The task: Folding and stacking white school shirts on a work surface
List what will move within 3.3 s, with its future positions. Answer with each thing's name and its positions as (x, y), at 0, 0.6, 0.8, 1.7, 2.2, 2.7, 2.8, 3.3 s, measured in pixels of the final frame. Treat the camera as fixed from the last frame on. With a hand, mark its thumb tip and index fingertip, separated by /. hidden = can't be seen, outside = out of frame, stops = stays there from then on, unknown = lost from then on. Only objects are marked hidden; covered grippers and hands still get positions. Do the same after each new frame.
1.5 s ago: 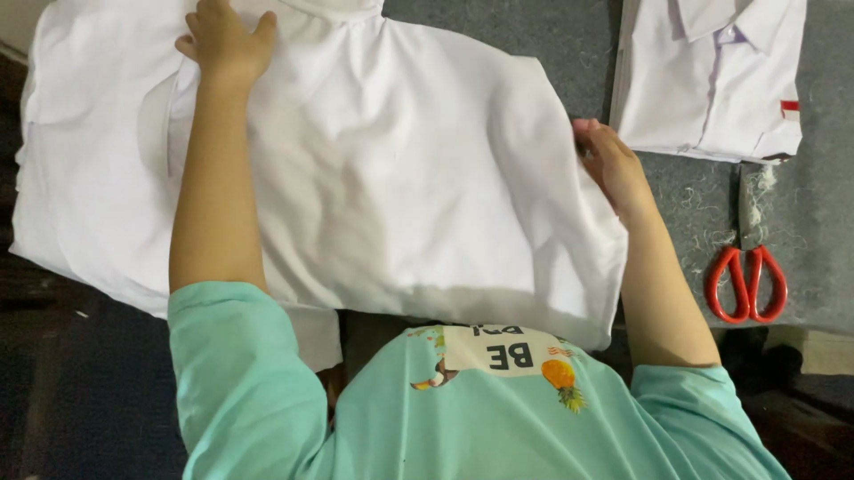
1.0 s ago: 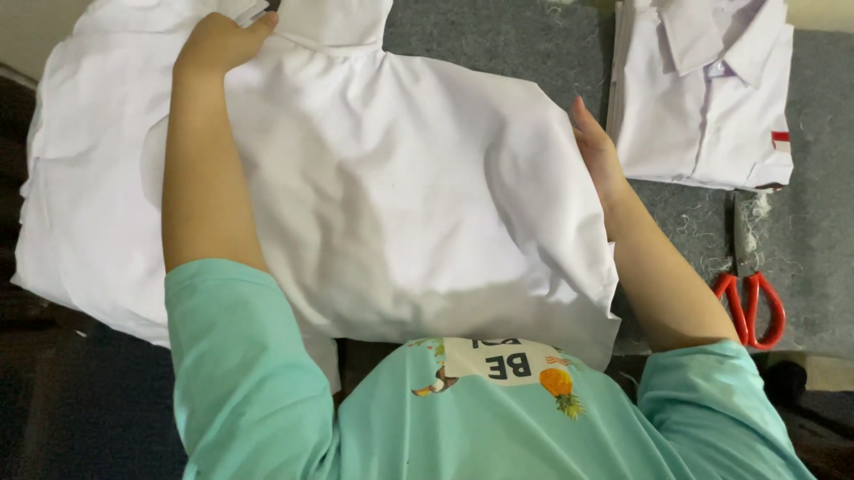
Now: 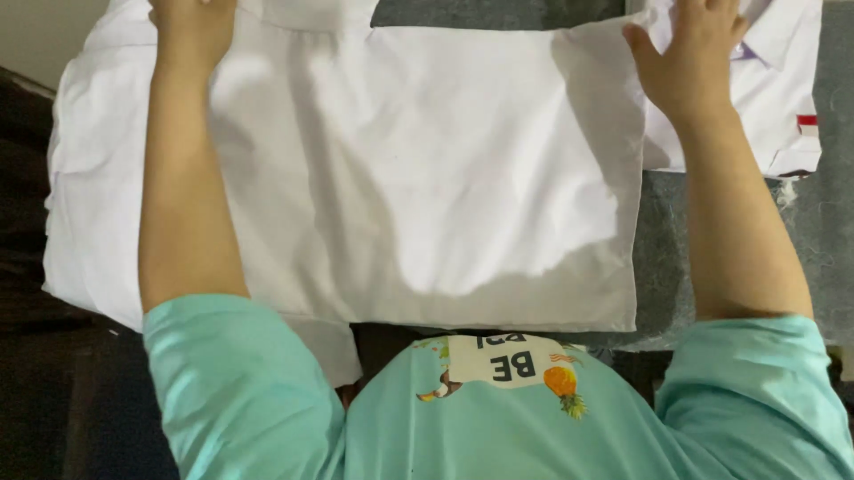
white school shirt: (424, 176) (418, 177) (417, 180) (414, 203) stops
left hand: (239, 52)/(200, 7) (220, 269)/(212, 286) (186, 272)/(183, 315) (227, 306)/(223, 318) (437, 285)/(431, 265) (504, 284)/(501, 260) (505, 284)/(501, 259) (398, 264)/(395, 251)
right hand: (630, 35)/outside (610, 280)/(627, 302) (639, 279)/(644, 295) (628, 345)/(623, 319) (582, 274)/(580, 253) (727, 249)/(724, 236) (705, 243)/(717, 226) (457, 231)/(442, 211)

